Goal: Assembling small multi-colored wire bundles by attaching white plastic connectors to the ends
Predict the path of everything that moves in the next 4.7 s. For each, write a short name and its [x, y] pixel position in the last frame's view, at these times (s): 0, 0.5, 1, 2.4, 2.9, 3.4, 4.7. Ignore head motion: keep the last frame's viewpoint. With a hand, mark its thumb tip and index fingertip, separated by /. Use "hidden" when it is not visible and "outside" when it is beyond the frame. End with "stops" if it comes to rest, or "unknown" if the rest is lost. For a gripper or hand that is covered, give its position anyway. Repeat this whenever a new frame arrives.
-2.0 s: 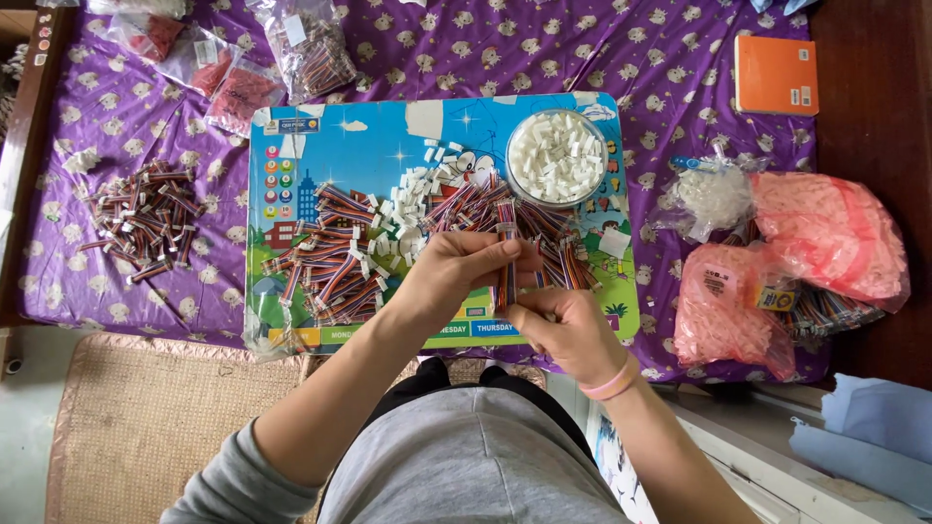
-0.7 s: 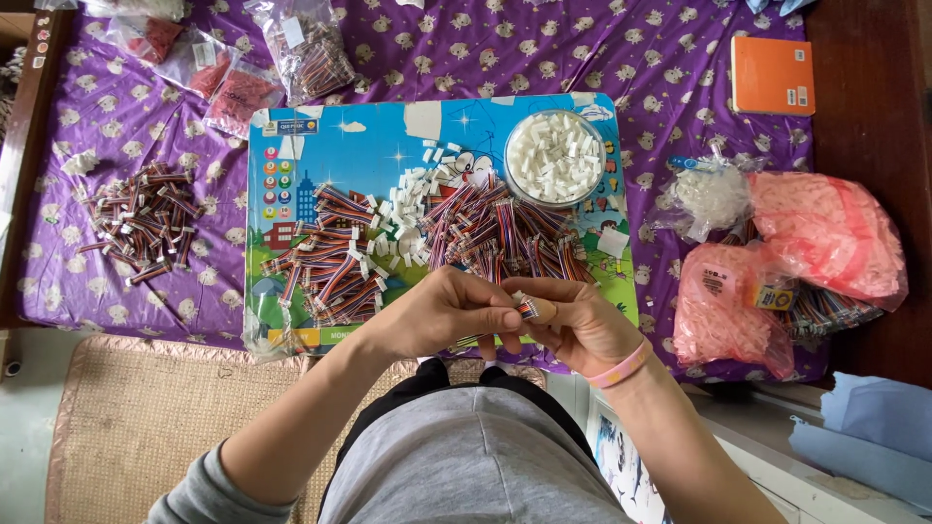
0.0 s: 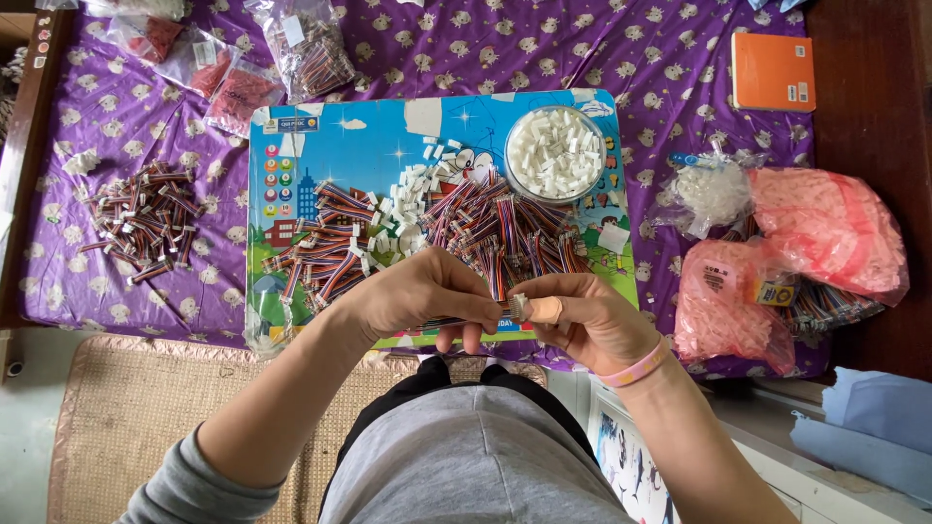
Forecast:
multi-colored wire bundle: [472, 314] [471, 316] [470, 317] [456, 303] [348, 209] hidden hidden
white plastic connector: [520, 307] [515, 310] [513, 316] [492, 303] hidden hidden hidden
left hand: [497, 316]/[499, 329] [497, 328]/[497, 332] [493, 324]/[495, 329] [473, 300]/[475, 317] [391, 232]/[382, 211] [471, 280]/[474, 279] [523, 269]/[533, 278]
right hand: [529, 312]/[514, 290] [525, 314]/[510, 295] [510, 318]/[508, 300] [485, 303]/[488, 295] [496, 302]/[509, 306] [497, 290]/[506, 304] [535, 248]/[522, 268]

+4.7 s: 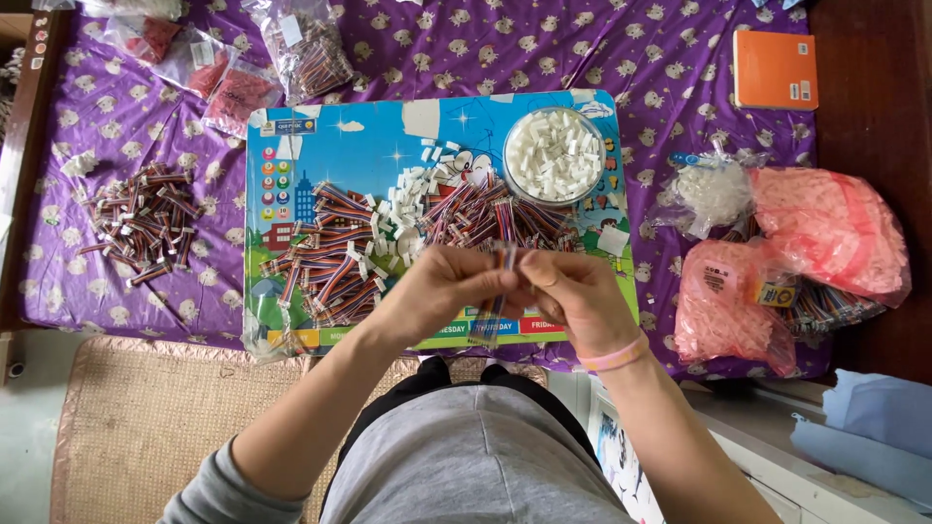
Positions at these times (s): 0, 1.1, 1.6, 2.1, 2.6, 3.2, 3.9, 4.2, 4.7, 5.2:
multi-colored wire bundle: [498, 291] [461, 280] [467, 297] [468, 313] [461, 322] [460, 328] [458, 332] [461, 329] [457, 331] [456, 319]
white plastic connector: hidden [507, 284] [505, 295] [515, 311] [511, 304] [509, 311] [504, 322] [504, 321] [500, 326] [496, 317]
left hand: [517, 281]/[528, 290] [484, 275]/[492, 289] [496, 305]/[504, 321] [501, 318]/[512, 326] [491, 315]/[492, 328] [489, 328]/[489, 337] [486, 330]/[489, 334] [487, 332]/[491, 337] [486, 336]/[491, 340] [483, 322]/[487, 331]
right hand: [530, 258]/[517, 278] [514, 284]/[498, 264] [507, 292]/[494, 283] [507, 302]/[486, 273] [524, 302]/[509, 291] [520, 313]/[507, 300] [508, 324]/[501, 309] [506, 323]/[500, 313] [505, 329]/[498, 316] [493, 314]/[493, 304]

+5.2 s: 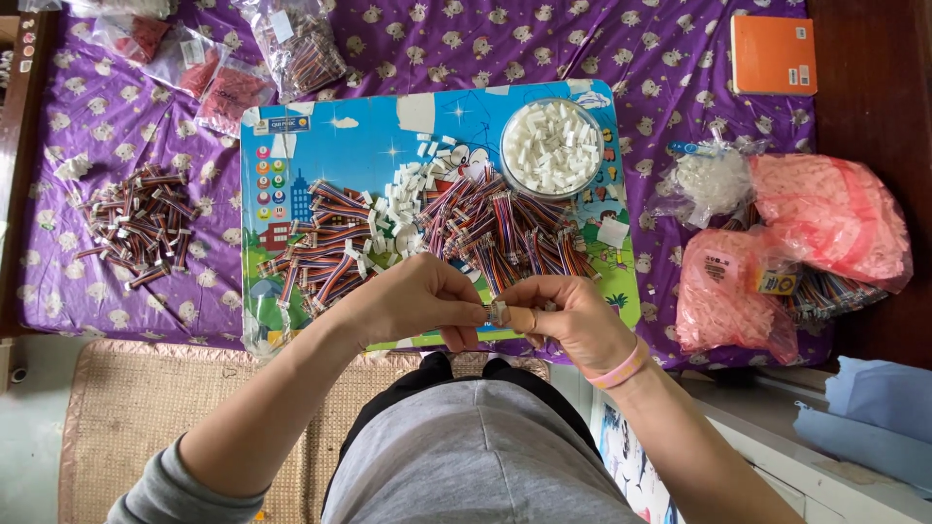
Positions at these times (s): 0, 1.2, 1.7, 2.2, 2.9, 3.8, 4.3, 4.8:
multi-colored wire bundle: [459, 317] [462, 313] [460, 319] [325, 244] [307, 219] stops
multi-colored wire bundle: hidden [494, 273] [494, 273] [494, 273] [512, 275] [491, 270] [488, 339] [467, 295]
white plastic connector: [498, 313] [497, 307] [496, 311] [431, 267] [333, 201] stops
left hand: [485, 318]/[489, 327] [476, 314]/[480, 335] [485, 309]/[486, 315] [391, 271]/[393, 264] [511, 266]/[524, 269] [504, 248]/[513, 265] [524, 311]/[529, 322] [491, 271]/[500, 283]
right hand: [496, 310]/[495, 299] [498, 307]/[497, 297] [493, 309]/[492, 303] [519, 307]/[516, 311] [520, 282]/[510, 290] [498, 309]/[495, 320] [496, 274]/[492, 279] [524, 260]/[499, 240]

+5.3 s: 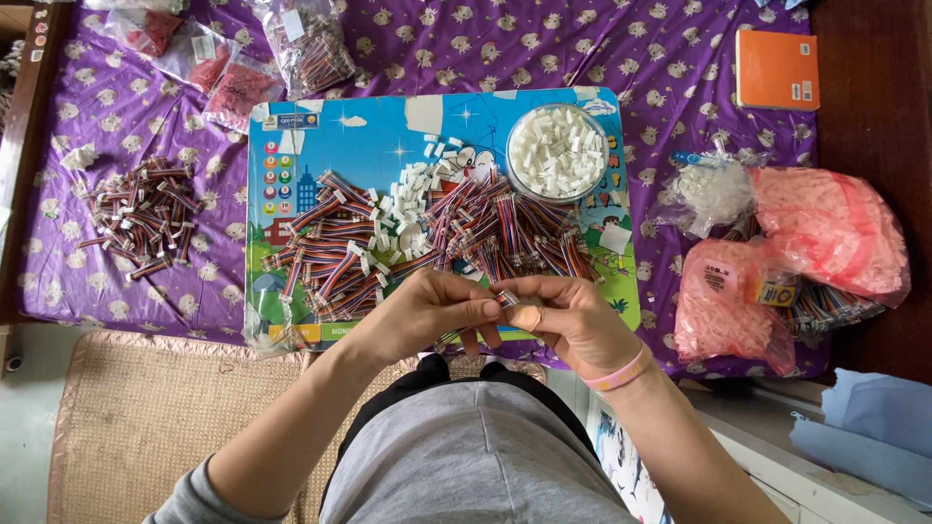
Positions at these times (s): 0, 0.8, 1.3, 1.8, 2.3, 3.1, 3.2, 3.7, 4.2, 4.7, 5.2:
multi-colored wire bundle: [475, 314] [471, 316] [469, 314] [468, 316] [470, 317] [467, 310] [467, 305] [466, 301] [466, 302] [486, 285] [483, 290]
left hand: [501, 313]/[506, 329] [496, 321]/[494, 333] [493, 321]/[497, 329] [493, 326]/[499, 331] [493, 327]/[500, 330] [488, 312]/[492, 328] [488, 306]/[492, 322] [485, 295]/[488, 320] [490, 300]/[490, 313] [497, 296]/[477, 293] [495, 306]/[476, 306]
right hand: [512, 314]/[498, 284] [527, 307]/[513, 292] [522, 314]/[510, 297] [510, 315]/[505, 302] [507, 315]/[505, 307] [499, 309]/[499, 298] [499, 302]/[501, 295] [503, 299]/[503, 286] [489, 304]/[493, 293] [511, 295]/[511, 284] [510, 304]/[507, 291]

